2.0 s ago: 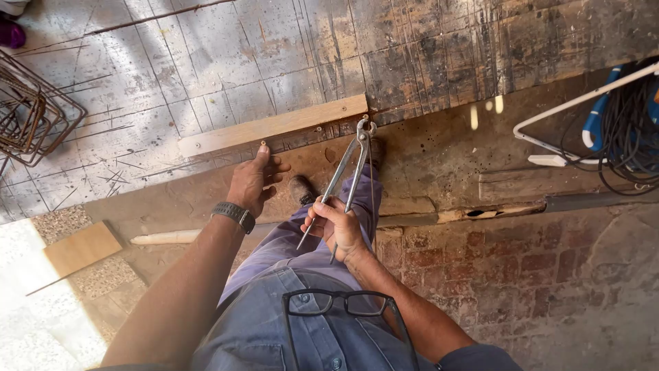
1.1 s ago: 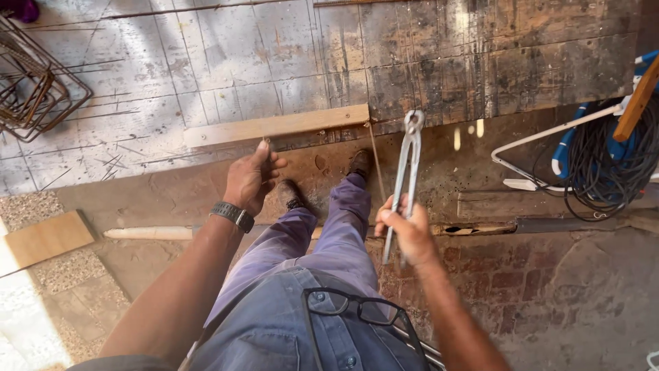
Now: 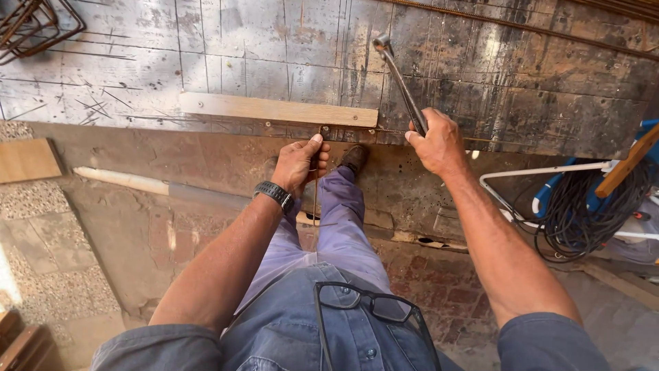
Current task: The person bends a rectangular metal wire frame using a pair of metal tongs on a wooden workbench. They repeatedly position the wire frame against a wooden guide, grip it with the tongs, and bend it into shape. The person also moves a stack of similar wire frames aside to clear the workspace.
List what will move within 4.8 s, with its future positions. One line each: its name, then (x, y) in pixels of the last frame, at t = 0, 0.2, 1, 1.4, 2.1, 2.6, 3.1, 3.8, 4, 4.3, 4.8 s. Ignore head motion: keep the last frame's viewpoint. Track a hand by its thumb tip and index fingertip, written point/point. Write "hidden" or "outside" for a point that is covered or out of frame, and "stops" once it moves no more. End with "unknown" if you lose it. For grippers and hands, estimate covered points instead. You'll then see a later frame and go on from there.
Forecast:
metal tongs: (402, 85) (411, 86) (421, 164) (429, 162) (391, 184) (420, 198) (421, 169) (419, 171) (420, 170) (421, 165) (411, 169)
right hand: (411, 134)/(414, 128) (417, 139)/(424, 133) (451, 178)/(430, 180) (464, 168)/(457, 195) (405, 246)/(406, 240) (440, 228)/(427, 224) (459, 187)/(436, 192) (447, 192)/(432, 209) (451, 192)/(431, 203) (457, 183)/(440, 196) (437, 214)/(437, 220)

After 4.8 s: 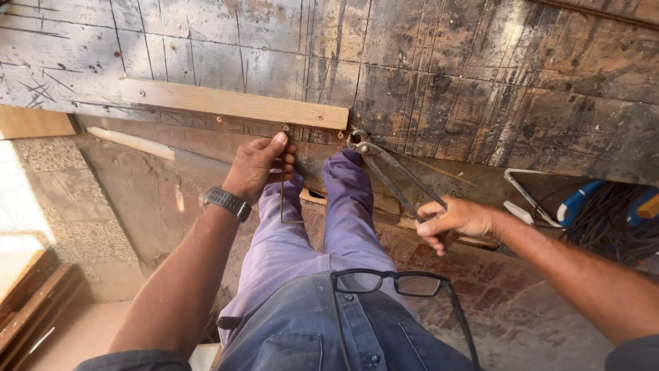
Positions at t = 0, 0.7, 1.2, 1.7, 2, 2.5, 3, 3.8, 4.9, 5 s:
metal tongs: (396, 175) (324, 195) (317, 198) (313, 194) (356, 212) (372, 190) (367, 192) (347, 188) (383, 49) (385, 63)
bent rectangular wire frame: (314, 130) (285, 174) (283, 181) (283, 185) (302, 192) (313, 185) (316, 188) (258, 207) (282, 158) (283, 160)
left hand: (287, 134)/(294, 149) (286, 135)/(293, 148) (286, 136)/(294, 154) (287, 136)/(295, 154) (288, 136)/(296, 154) (294, 160)/(301, 152) (301, 156)/(304, 150) (234, 182)/(225, 155) (226, 126)/(243, 154) (228, 125)/(245, 152)
right hand: (417, 232)/(418, 236) (279, 240)/(283, 246) (283, 233)/(276, 239) (276, 226)/(266, 228) (329, 253)/(321, 246) (335, 235)/(346, 227) (331, 239)/(340, 229) (328, 286)/(336, 254) (369, 138)/(380, 131) (379, 142)/(389, 137)

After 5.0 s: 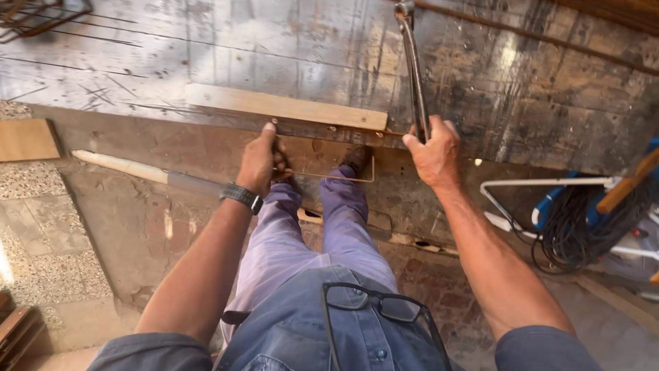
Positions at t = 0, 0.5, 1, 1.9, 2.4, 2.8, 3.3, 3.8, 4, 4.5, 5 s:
metal tongs: (416, 72) (447, 171) (440, 169) (423, 175) (382, 197) (354, 194) (342, 185) (348, 190) (351, 193) (413, 170) (439, 131)
bent rectangular wire frame: (324, 157) (325, 155) (322, 158) (322, 158) (324, 156) (321, 154) (323, 153) (326, 152) (327, 153) (330, 154) (338, 147)
left hand: (275, 125)/(288, 150) (269, 122)/(286, 153) (264, 122)/(283, 153) (264, 120)/(283, 153) (265, 121)/(286, 153) (265, 121)/(286, 151) (269, 119)/(289, 150) (268, 118)/(290, 149) (267, 118)/(289, 149) (268, 131)/(281, 148) (275, 118)/(280, 131)
right hand: (409, 138)/(418, 133) (473, 200)/(454, 194) (478, 185)/(452, 187) (449, 211)/(448, 223) (368, 247)/(364, 252) (319, 229)/(314, 237) (299, 210)/(292, 216) (315, 221)/(303, 216) (325, 226)/(316, 208) (383, 205)/(383, 206) (407, 157)/(409, 156)

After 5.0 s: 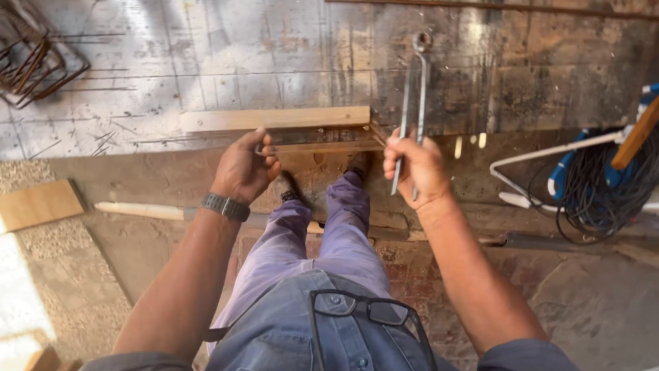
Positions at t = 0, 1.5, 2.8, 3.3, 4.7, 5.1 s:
metal tongs: (414, 108) (364, 70) (426, 155) (419, 162) (331, 176) (381, 209)
bent rectangular wire frame: (324, 144) (344, 173) (344, 176) stops
left hand: (262, 129)/(269, 141) (317, 141)/(326, 162) (317, 142)/(329, 157) (315, 143)/(329, 158) (333, 137)/(333, 152) (327, 209)/(329, 211)
right hand: (389, 139)/(392, 139) (388, 125)/(387, 115) (460, 162)/(443, 171) (455, 192)/(447, 195) (280, 201)/(287, 203) (364, 247)/(356, 239)

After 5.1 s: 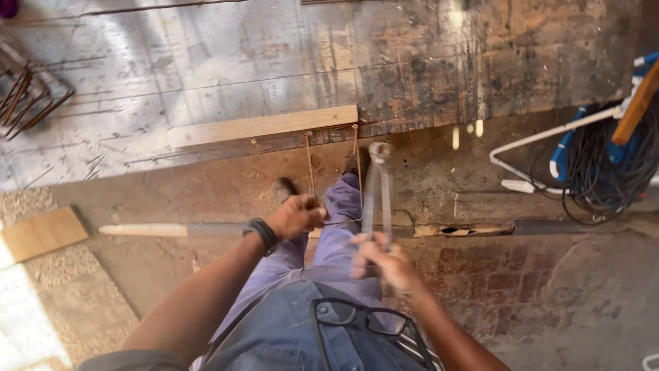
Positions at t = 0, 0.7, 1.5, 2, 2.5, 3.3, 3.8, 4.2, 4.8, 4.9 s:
metal tongs: (378, 204) (368, 166) (394, 154) (403, 200) (403, 219) (435, 281) (446, 289) (447, 252) (415, 232) (410, 233)
bent rectangular wire frame: (336, 177) (347, 178) (317, 163) outside outside hidden hidden hidden hidden hidden
thin rusty metal rod: hidden outside outside outside outside outside outside (382, 57) (218, 147) (212, 147)
left hand: (324, 208)/(326, 211) (340, 218)/(344, 221) (306, 203)/(312, 205) (28, 176)/(43, 174) outside (362, 16)/(362, 7) (345, 8)/(356, 3) (321, 1)/(324, 5) (127, 160)/(105, 174) (117, 161)/(95, 172)
right hand: (364, 244)/(355, 237) (395, 190)/(395, 185) (411, 185)/(420, 186) (406, 235)/(414, 236) (404, 254)/(415, 252) (435, 311)/(433, 307) (442, 315)/(441, 321) (439, 283)/(475, 258) (412, 261)/(414, 270) (408, 261)/(410, 268)

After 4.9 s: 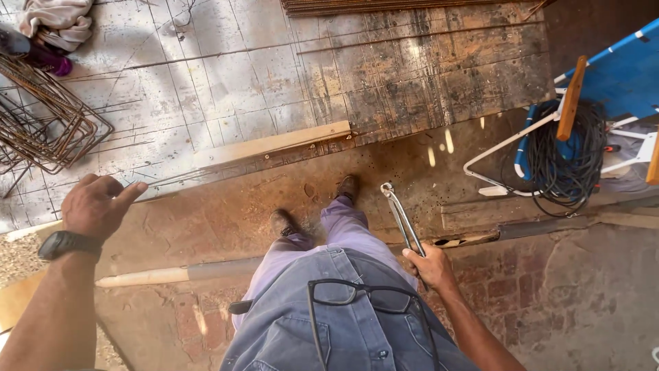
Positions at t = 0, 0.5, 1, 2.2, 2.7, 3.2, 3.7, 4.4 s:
metal tongs: (404, 227) (395, 236) (404, 225) (404, 150) (398, 150) (378, 181) (336, 190) (356, 186)
left hand: (146, 184)/(123, 198) (128, 193)/(104, 198) (128, 180)/(106, 181) (181, 169)/(131, 171) (181, 172)/(132, 173) (184, 167)/(133, 169) (188, 165)/(135, 169) (187, 173)/(176, 174)
right hand: (406, 251)/(409, 259) (399, 264)/(404, 270) (408, 252)/(409, 258) (435, 149)/(420, 162) (425, 157)/(432, 171) (391, 220)/(389, 219) (313, 220)/(314, 219) (353, 213)/(339, 220)

